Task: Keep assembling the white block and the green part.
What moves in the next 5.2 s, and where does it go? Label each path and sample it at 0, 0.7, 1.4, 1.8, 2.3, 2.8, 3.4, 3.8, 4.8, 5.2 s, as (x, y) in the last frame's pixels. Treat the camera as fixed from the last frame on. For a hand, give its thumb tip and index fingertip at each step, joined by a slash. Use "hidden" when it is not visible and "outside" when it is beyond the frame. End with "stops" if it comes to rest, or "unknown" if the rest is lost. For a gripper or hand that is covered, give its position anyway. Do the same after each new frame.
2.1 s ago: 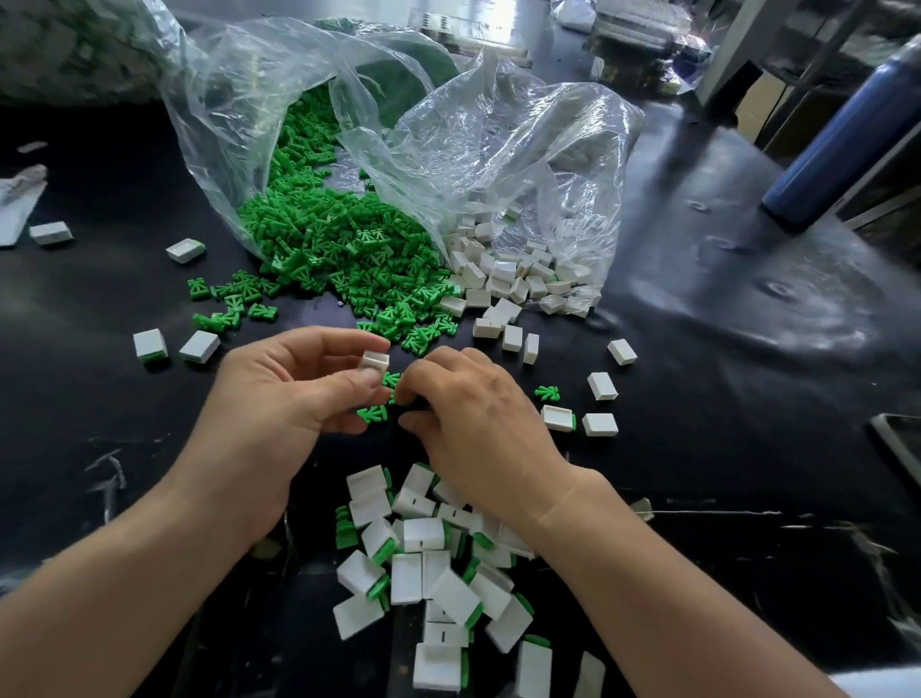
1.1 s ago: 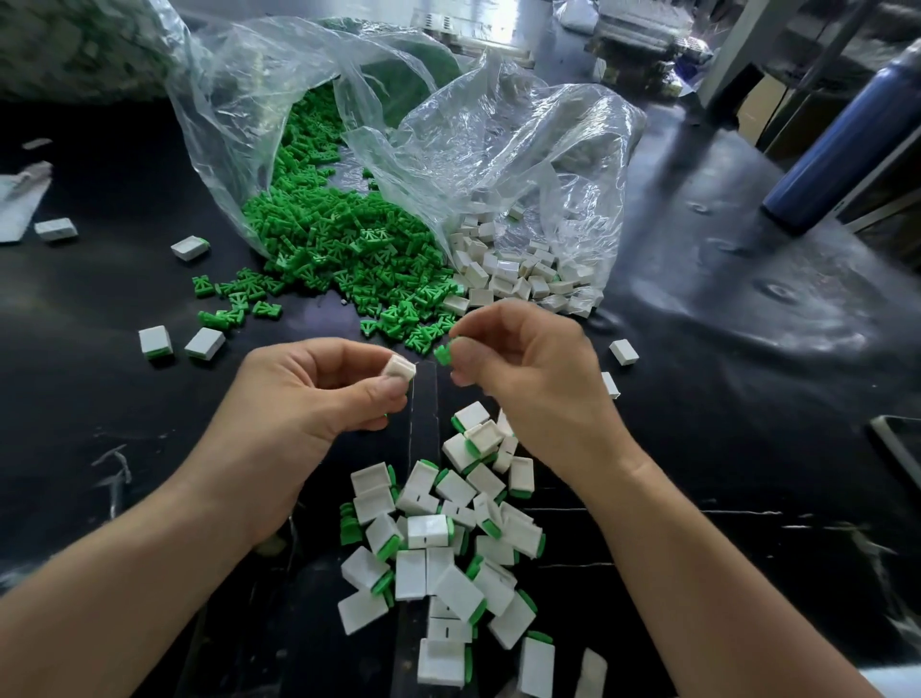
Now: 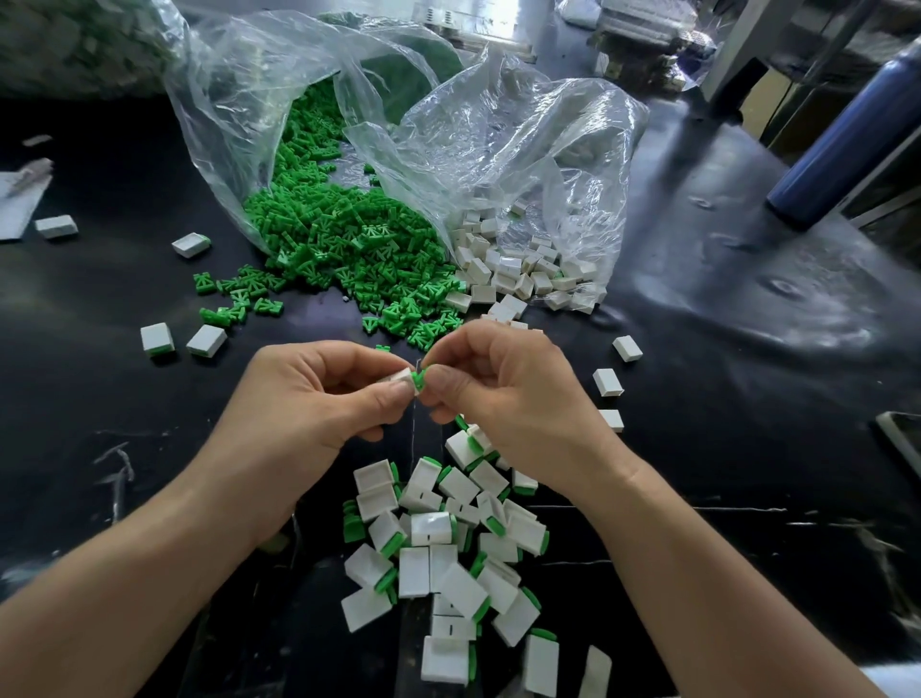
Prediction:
white block: (403, 379) (407, 388) (414, 380) (418, 371) (423, 393) (419, 403) hidden hidden hidden hidden
left hand: (424, 387)/(431, 380) (426, 409)/(430, 405) (437, 407)/(446, 388) (434, 403)/(456, 374) (433, 390)/(458, 390) (423, 393)/(465, 385) (423, 395)/(461, 363) (425, 387)/(463, 361) (404, 360)/(415, 363) (377, 353)/(391, 342)
right hand: (417, 373)/(419, 377) (421, 378)/(439, 417) (416, 357)/(431, 412) (430, 326)/(384, 417) (411, 328)/(380, 408) (413, 360)/(346, 366) (403, 350)/(366, 369) (405, 343)/(362, 396) (498, 292)/(492, 337) (525, 341)/(525, 303)

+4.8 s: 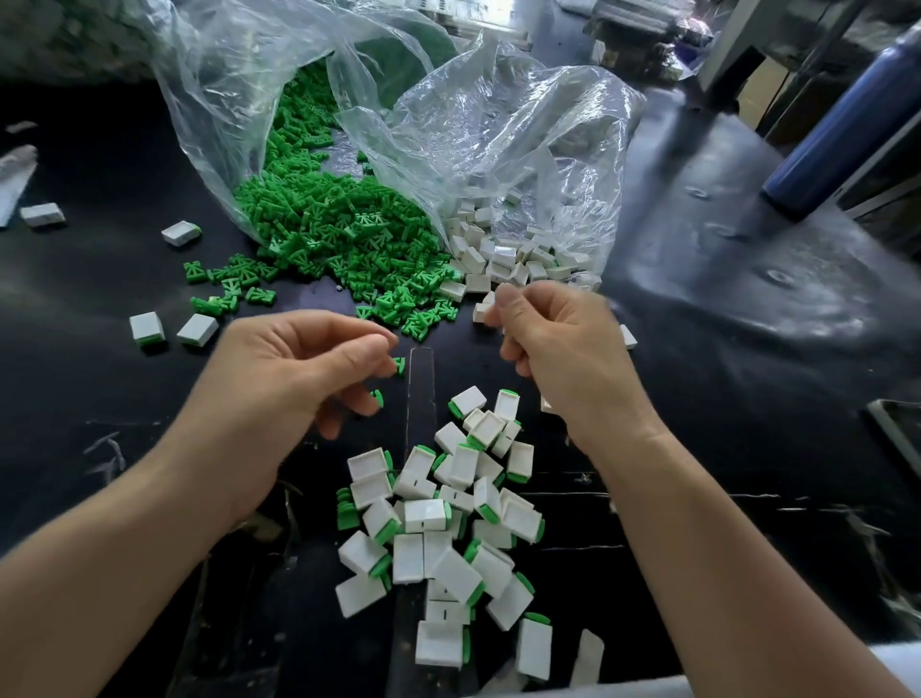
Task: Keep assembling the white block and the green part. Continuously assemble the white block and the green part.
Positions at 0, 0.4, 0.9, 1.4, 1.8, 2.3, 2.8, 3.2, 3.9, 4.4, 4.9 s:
white block: (531, 329) (531, 328) (431, 342) (345, 317) (361, 332) (379, 344) (398, 358) (401, 359) (404, 361) (402, 372) (404, 384)
green plastic clip: (377, 399) (377, 399) (377, 399) (377, 399) (412, 372) (457, 339) (419, 344) (422, 345) (420, 344) (416, 365) (415, 378)
left hand: (396, 348)/(407, 351) (369, 341)/(383, 330) (413, 386)/(424, 320) (355, 322)/(357, 297) (366, 335)/(369, 317) (386, 355)/(387, 333) (401, 370)/(419, 349) (407, 372)/(421, 353) (412, 376)/(420, 359) (419, 383)/(428, 373) (417, 394)/(426, 385)
right hand: (491, 280)/(486, 325) (519, 331)/(520, 293) (411, 351)/(424, 332) (377, 392)/(366, 371) (406, 402)/(369, 391) (440, 347)/(428, 333) (421, 348)/(411, 337) (421, 346)/(401, 326) (420, 341)/(424, 336) (415, 365)/(415, 365) (412, 373)/(432, 398)

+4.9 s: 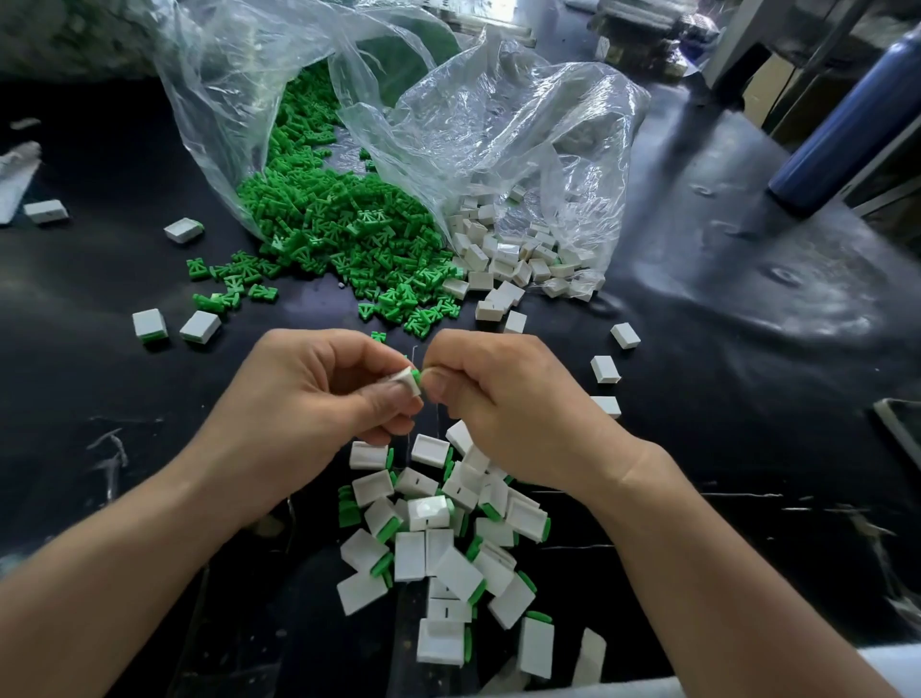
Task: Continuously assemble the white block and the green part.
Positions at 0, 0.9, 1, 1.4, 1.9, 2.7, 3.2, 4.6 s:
white block: (406, 381) (417, 363) (419, 361) (426, 368) (417, 374) hidden hidden (541, 553)
green plastic clip: (417, 376) (431, 357) (432, 357) (425, 357) (412, 358) hidden hidden (557, 543)
white block: (515, 322) (515, 322) (515, 322) (515, 322) (515, 322) (515, 322) (515, 322) (418, 348)
left hand: (419, 392)/(428, 382) (422, 386)/(444, 365) (427, 385)/(448, 365) (432, 377)/(453, 357) (411, 373)/(446, 353) (429, 418)/(445, 366) (428, 424)/(442, 363) (412, 380)/(418, 328)
right hand: (414, 371)/(434, 396) (431, 308)/(380, 403) (429, 308)/(390, 402) (413, 307)/(391, 394) (398, 327)/(397, 393) (386, 336)/(360, 369) (398, 329)/(357, 349) (405, 347)/(409, 347)

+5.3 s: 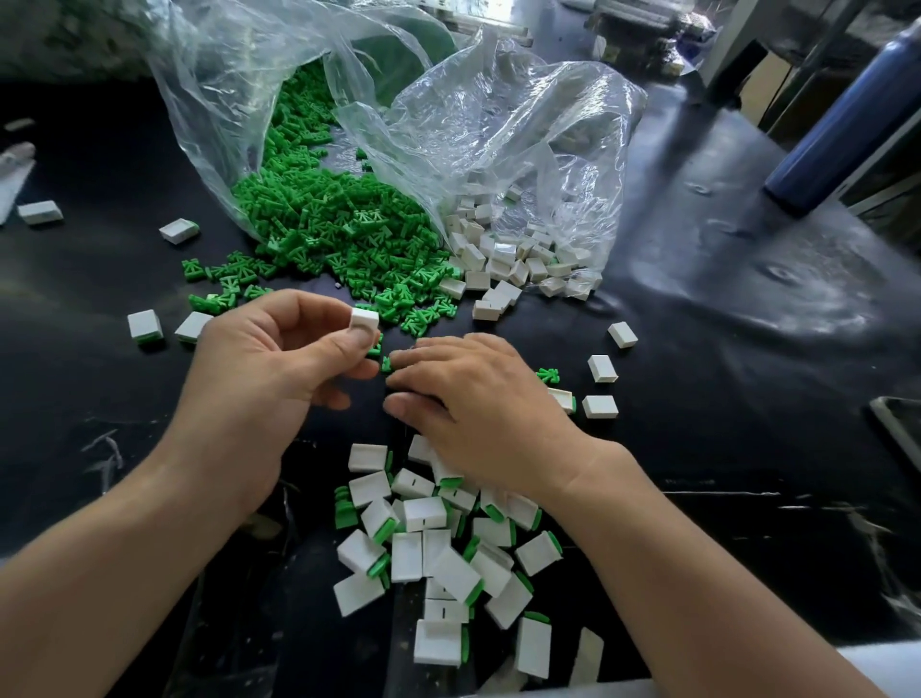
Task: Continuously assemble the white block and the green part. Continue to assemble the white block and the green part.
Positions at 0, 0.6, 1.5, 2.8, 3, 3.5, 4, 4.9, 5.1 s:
white block: (364, 321) (380, 331) (384, 356) (392, 363) (401, 384) (399, 384) (412, 357) (409, 377) (423, 360)
green plastic clip: (386, 364) (395, 397) (415, 353) (406, 354) (414, 378) (420, 367) (428, 353) (419, 371) (427, 353)
left hand: (375, 333)/(364, 315) (387, 344)/(380, 325) (390, 354)/(409, 339) (408, 375)/(418, 378) (416, 400)/(422, 401) (418, 407)/(425, 404) (438, 379)/(433, 355) (419, 392)/(428, 369) (428, 380)/(437, 356)
right hand: (375, 388)/(371, 375) (402, 385)/(384, 371) (416, 346)/(409, 340) (406, 354)/(418, 376) (409, 375)/(426, 394) (408, 381)/(422, 398) (431, 303)/(362, 403) (401, 321)/(412, 410) (412, 305)/(351, 391)

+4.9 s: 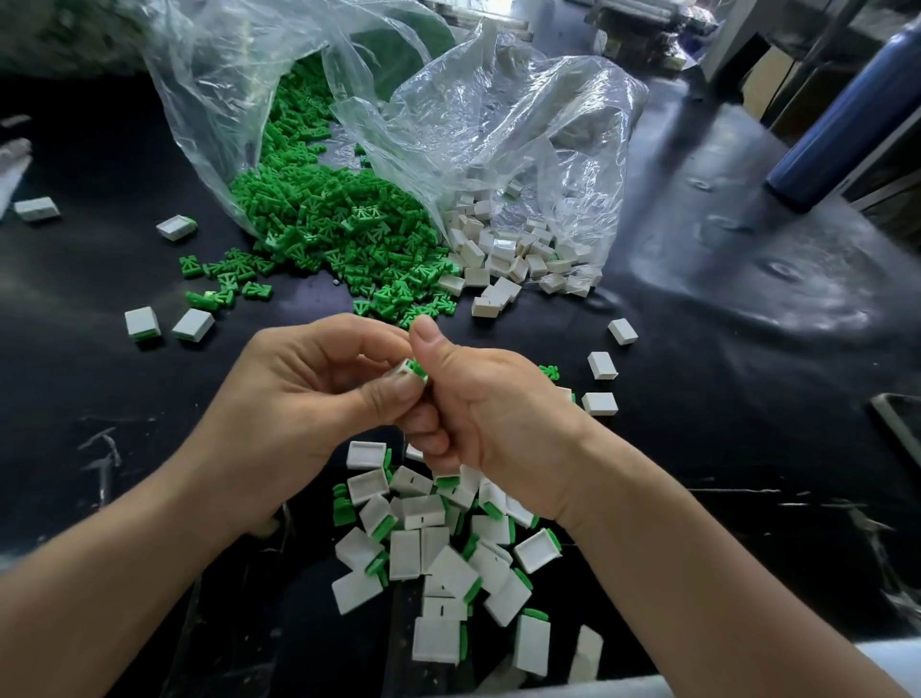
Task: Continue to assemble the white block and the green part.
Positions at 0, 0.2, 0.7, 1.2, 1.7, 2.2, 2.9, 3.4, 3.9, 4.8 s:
white block: (406, 374) (419, 357) (404, 372) (402, 351) (414, 368) hidden hidden hidden hidden (409, 374)
green plastic clip: (416, 368) (423, 350) (414, 366) (408, 342) (410, 348) hidden hidden hidden hidden (403, 360)
left hand: (416, 390)/(425, 367) (425, 377)/(435, 354) (438, 379)/(437, 354) (436, 369)/(445, 345) (416, 377)/(454, 337) (418, 413)/(458, 363) (400, 394)/(436, 362) (396, 394)/(432, 364) (406, 420)/(434, 365) (424, 415)/(442, 348)
right hand: (398, 318)/(410, 408) (409, 302)/(348, 389) (390, 315)/(364, 388) (402, 311)/(321, 362) (398, 322)/(402, 392) (394, 350)/(397, 408) (380, 355)/(357, 368) (378, 358)/(355, 368) (378, 356)/(355, 368) (399, 337)/(364, 383)

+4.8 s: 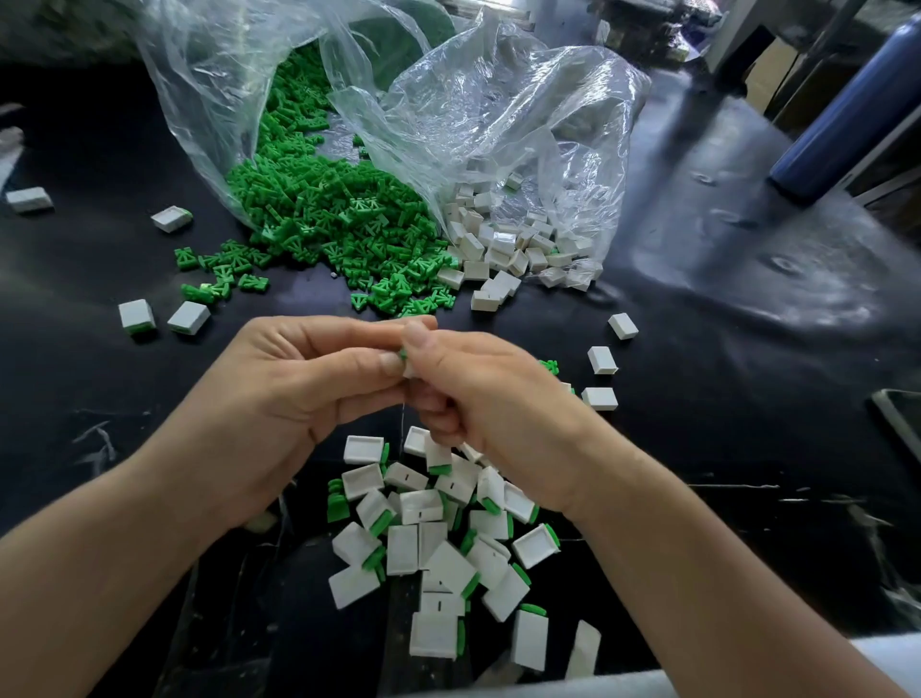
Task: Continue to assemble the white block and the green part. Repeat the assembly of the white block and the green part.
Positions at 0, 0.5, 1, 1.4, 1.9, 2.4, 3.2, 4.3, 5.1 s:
white block: (407, 368) (403, 352) (465, 518) stops
green plastic clip: (401, 354) (398, 331) (487, 515) stops
white block: (485, 301) (485, 301) (485, 301) (483, 325) (473, 323) (389, 367) (369, 350) (353, 342) (374, 383)
green plastic clip: hidden hidden hidden hidden (360, 357) (360, 357) (425, 372) (403, 348) (406, 385)
left hand: (421, 410)/(441, 342) (399, 366)/(427, 341) (435, 394)/(464, 368) (372, 329)/(379, 303) (359, 366)/(384, 325) (400, 353)/(409, 327) (389, 368)/(393, 340) (403, 369)/(410, 347) (411, 411)/(417, 404)
right hand: (397, 331)/(361, 378) (432, 288)/(417, 401) (487, 310)/(482, 253) (490, 323)/(468, 307) (469, 310)/(460, 303) (402, 335)/(398, 340) (414, 338)/(415, 340) (405, 341)/(388, 335) (416, 387)/(415, 396)

